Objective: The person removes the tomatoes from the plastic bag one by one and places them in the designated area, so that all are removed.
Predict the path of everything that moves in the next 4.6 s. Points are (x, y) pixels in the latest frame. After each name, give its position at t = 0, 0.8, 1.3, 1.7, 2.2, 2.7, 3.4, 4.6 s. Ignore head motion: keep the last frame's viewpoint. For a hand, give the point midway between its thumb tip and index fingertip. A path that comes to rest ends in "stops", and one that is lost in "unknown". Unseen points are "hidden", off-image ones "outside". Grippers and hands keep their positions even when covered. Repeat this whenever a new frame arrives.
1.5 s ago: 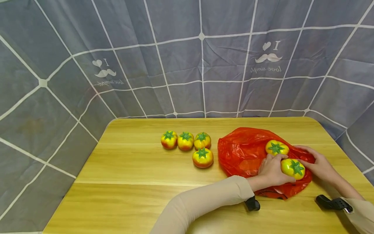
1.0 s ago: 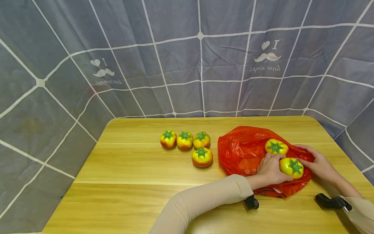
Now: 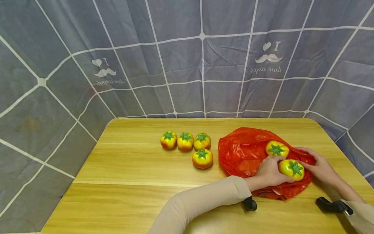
yellow tomato with green stem: (292, 170) (291, 170) (289, 170) (280, 162) (268, 158) (254, 150) (242, 141) (213, 150)
left hand: (290, 169) (288, 169) (286, 169) (277, 164) (265, 158) (251, 151) (238, 141) (209, 149)

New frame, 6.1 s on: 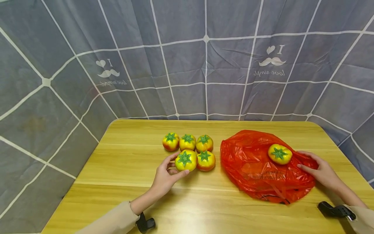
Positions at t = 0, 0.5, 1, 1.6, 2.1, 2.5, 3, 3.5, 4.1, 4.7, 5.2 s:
left hand: (182, 162) (177, 163) (178, 163) (179, 164) (178, 163) (178, 163) (176, 164) (177, 163) (173, 158) (183, 148) (204, 146)

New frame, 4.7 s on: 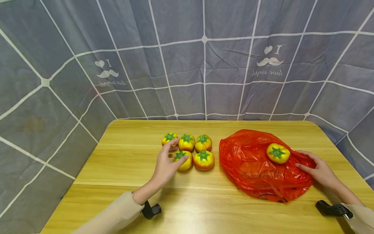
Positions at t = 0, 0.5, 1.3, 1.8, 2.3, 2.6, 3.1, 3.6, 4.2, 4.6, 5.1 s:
left hand: (182, 148) (202, 145) (225, 147) (235, 150) (249, 148) (255, 143) (266, 136) (275, 135) (282, 143) (282, 144) (281, 146)

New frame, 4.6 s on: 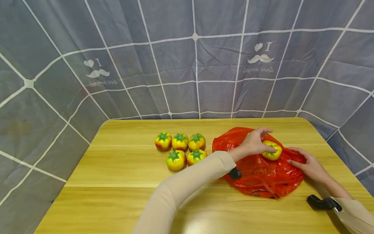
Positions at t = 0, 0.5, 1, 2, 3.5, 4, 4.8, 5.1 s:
left hand: (273, 141) (273, 143) (272, 146) (269, 151) (271, 153) (271, 154) (272, 152) (273, 150)

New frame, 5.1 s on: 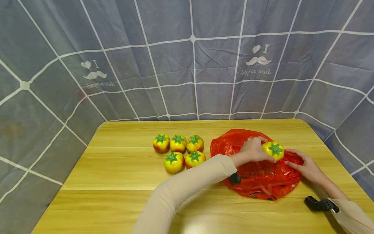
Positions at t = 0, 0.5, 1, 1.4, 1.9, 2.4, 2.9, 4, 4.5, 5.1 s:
yellow tomato with green stem: (273, 151) (276, 147) (275, 147) (270, 145) (262, 152) (250, 153) (236, 152) (207, 151) (192, 149) (176, 147)
left hand: (270, 152) (274, 147) (272, 146) (268, 145) (260, 151) (249, 153) (235, 152) (206, 151) (190, 150) (175, 147)

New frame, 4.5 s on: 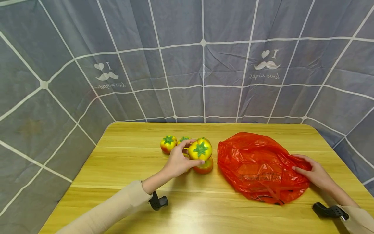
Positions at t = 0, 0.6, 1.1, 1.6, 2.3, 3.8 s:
yellow tomato with green stem: (200, 150) (184, 148) (173, 151) (163, 157) (160, 160) (162, 161)
left hand: (199, 152) (183, 148) (169, 151) (161, 157) (157, 161) (158, 162)

